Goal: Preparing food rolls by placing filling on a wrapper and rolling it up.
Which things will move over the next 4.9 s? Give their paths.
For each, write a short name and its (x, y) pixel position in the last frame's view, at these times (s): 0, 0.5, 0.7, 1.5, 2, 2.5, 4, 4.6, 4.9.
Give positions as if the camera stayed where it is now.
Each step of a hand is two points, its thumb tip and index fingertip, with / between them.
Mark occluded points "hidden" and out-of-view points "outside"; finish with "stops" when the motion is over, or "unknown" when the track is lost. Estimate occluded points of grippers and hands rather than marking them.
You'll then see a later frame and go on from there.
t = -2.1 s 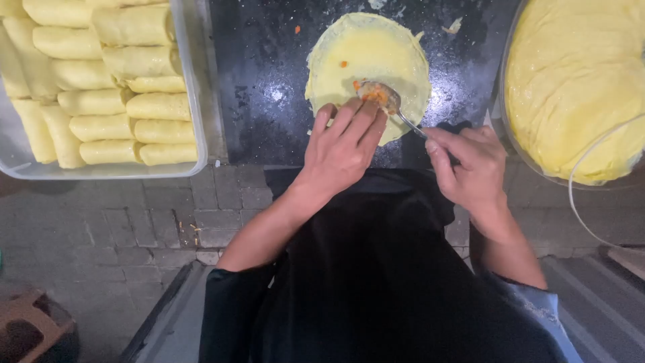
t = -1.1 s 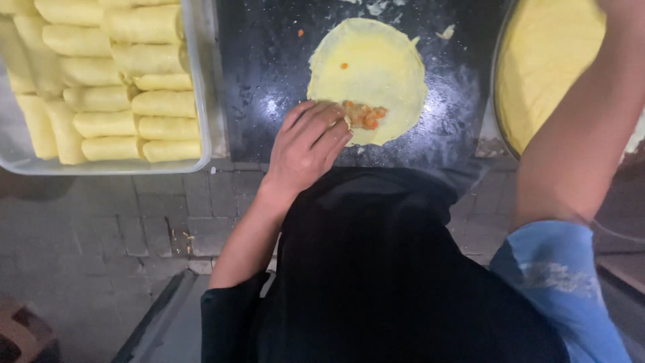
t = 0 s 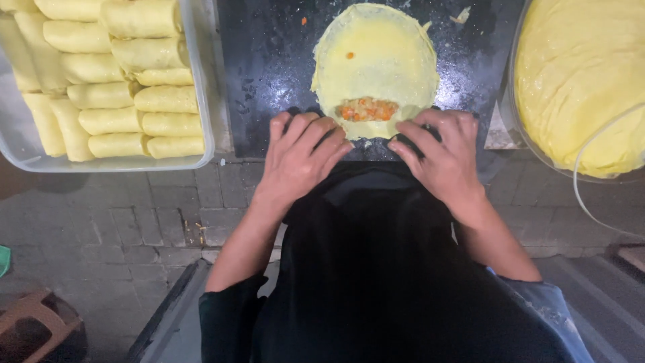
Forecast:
yellow crepe wrapper: (375, 71) (373, 77) (372, 76) (370, 71) (371, 64) (371, 61) (369, 50) (364, 57) (361, 50)
left hand: (353, 147)/(343, 133) (361, 138)/(354, 135) (357, 128)/(353, 126) (371, 122)/(348, 72) (346, 115)/(331, 94) (324, 111)/(324, 106) (349, 79)/(357, 67) (352, 106)/(353, 81) (348, 85)/(343, 67)
right hand: (388, 148)/(398, 126) (382, 132)/(390, 126) (387, 115)/(393, 116) (364, 119)/(371, 97) (390, 110)/(396, 90) (421, 105)/(424, 102) (383, 73)/(395, 27) (379, 101)/(377, 66) (376, 85)/(379, 61)

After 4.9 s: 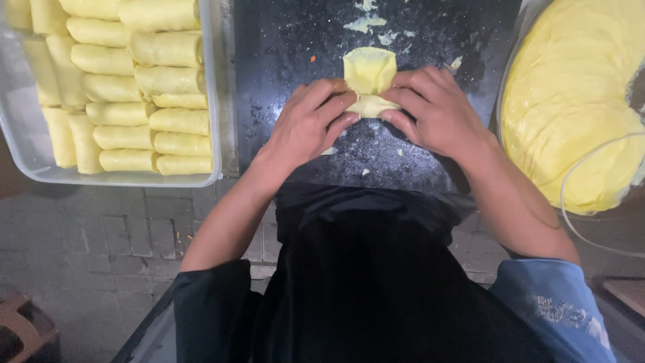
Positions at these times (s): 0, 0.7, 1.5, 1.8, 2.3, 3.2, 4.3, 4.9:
yellow crepe wrapper: (370, 84) (371, 81) (374, 74) (368, 72) (371, 69) (370, 56) (379, 53) (398, 43)
left hand: (356, 115)/(353, 99) (367, 121)/(360, 94) (364, 77)/(357, 61) (363, 89)/(358, 69) (374, 91)/(360, 61) (349, 33)/(341, 24) (370, 72)/(361, 14) (392, 55)/(394, 39)
right hand: (381, 115)/(385, 94) (382, 113)/(385, 91) (396, 66)/(390, 50) (370, 104)/(370, 82) (384, 64)/(378, 52) (386, 41)/(389, 28) (401, 39)/(396, 19) (392, 66)/(412, 8)

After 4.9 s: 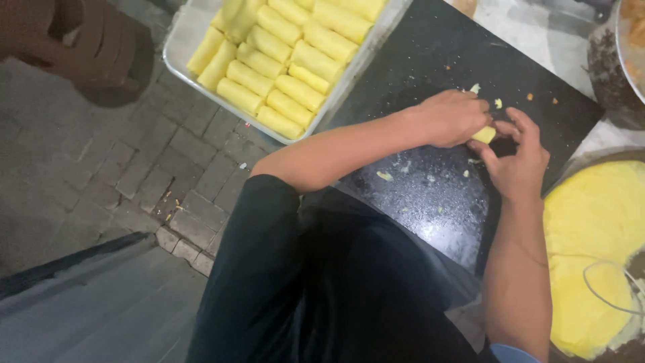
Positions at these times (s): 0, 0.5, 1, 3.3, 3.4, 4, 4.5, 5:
yellow crepe wrapper: (481, 132) (385, 94) outside hidden hidden hidden hidden hidden
yellow crepe wrapper: hidden hidden hidden (635, 332) (635, 332) (602, 323) (597, 322) (600, 326)
left hand: (472, 138)/(479, 128) (408, 99)/(411, 88) outside (548, 200)/(554, 190) (568, 248)/(569, 244) (562, 271)/(574, 265) (578, 271)/(574, 266) (569, 283)/(590, 259)
right hand: (472, 143)/(510, 112) (482, 141)/(504, 116) (487, 137)/(501, 118) unknown

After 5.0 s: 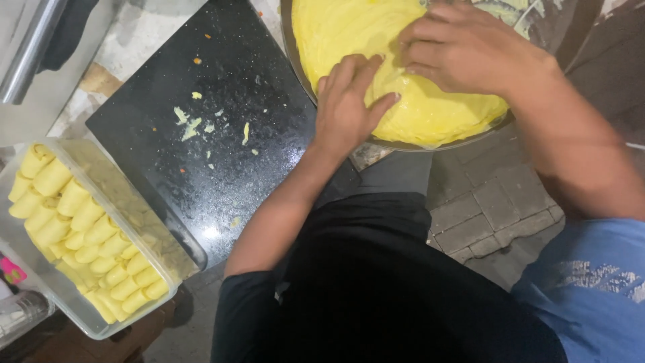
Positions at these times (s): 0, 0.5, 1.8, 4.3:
yellow crepe wrapper: (443, 99) (457, 103) (522, 136) (204, 161)
left hand: (398, 93)/(382, 57) (429, 89)/(423, 90) (443, 138)/(456, 116) (226, 226)/(203, 202)
right hand: (411, 64)/(404, 57) (447, 65)/(411, 62) (581, 108)/(577, 83) outside

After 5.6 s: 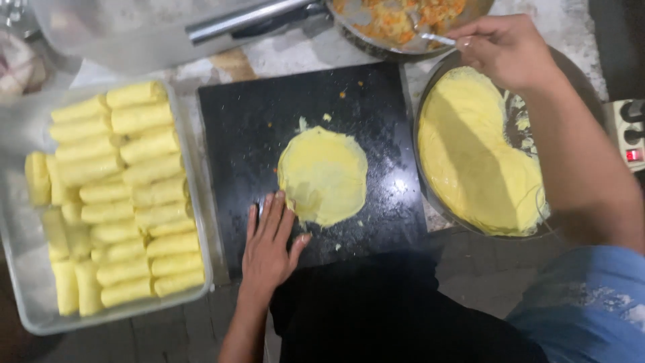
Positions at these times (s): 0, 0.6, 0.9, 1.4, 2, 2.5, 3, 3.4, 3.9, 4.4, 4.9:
metal spoon: (433, 37) (345, 201) (351, 205) (354, 196) (357, 190) (452, 119) hidden hidden hidden hidden hidden
yellow crepe wrapper: (322, 176) (322, 176) (322, 176) (322, 176) (322, 176) (322, 176) (322, 176) (322, 176) (321, 166) (322, 161) (321, 158)
left hand: (308, 236)/(292, 204) (301, 226)/(296, 210) (329, 217)/(333, 204) (327, 211)/(329, 201) (332, 208)/(337, 200) (322, 215)/(311, 197) (323, 211)/(317, 189) (328, 205)/(326, 195) (321, 216)/(316, 209) (302, 179)/(294, 168) (317, 194)/(314, 181)
right hand: (459, 39)/(450, 37) (385, 217)/(369, 210) (377, 217)/(365, 209) (386, 209)/(375, 203) (387, 209)/(376, 202) (454, 123)/(442, 113) unknown

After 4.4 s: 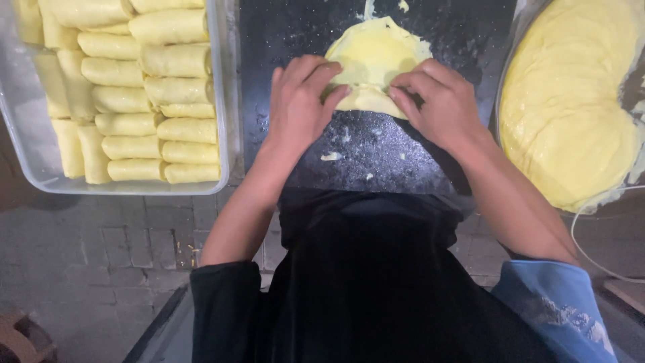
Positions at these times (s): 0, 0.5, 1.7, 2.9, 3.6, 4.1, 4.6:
yellow crepe wrapper: (378, 69) (378, 65) (380, 62) (384, 57) (388, 45) (392, 40) (397, 36)
left hand: (348, 87)/(342, 69) (360, 110)/(362, 93) (365, 118)/(372, 115) (372, 102)/(374, 77) (381, 72)/(383, 56) (390, 33)/(388, 18) (375, 52)/(387, 19)
right hand: (393, 85)/(394, 82) (375, 119)/(377, 93) (378, 129)/(377, 114) (383, 110)/(398, 81) (401, 53)/(406, 42) (413, 33)/(410, 25) (404, 50)/(410, 30)

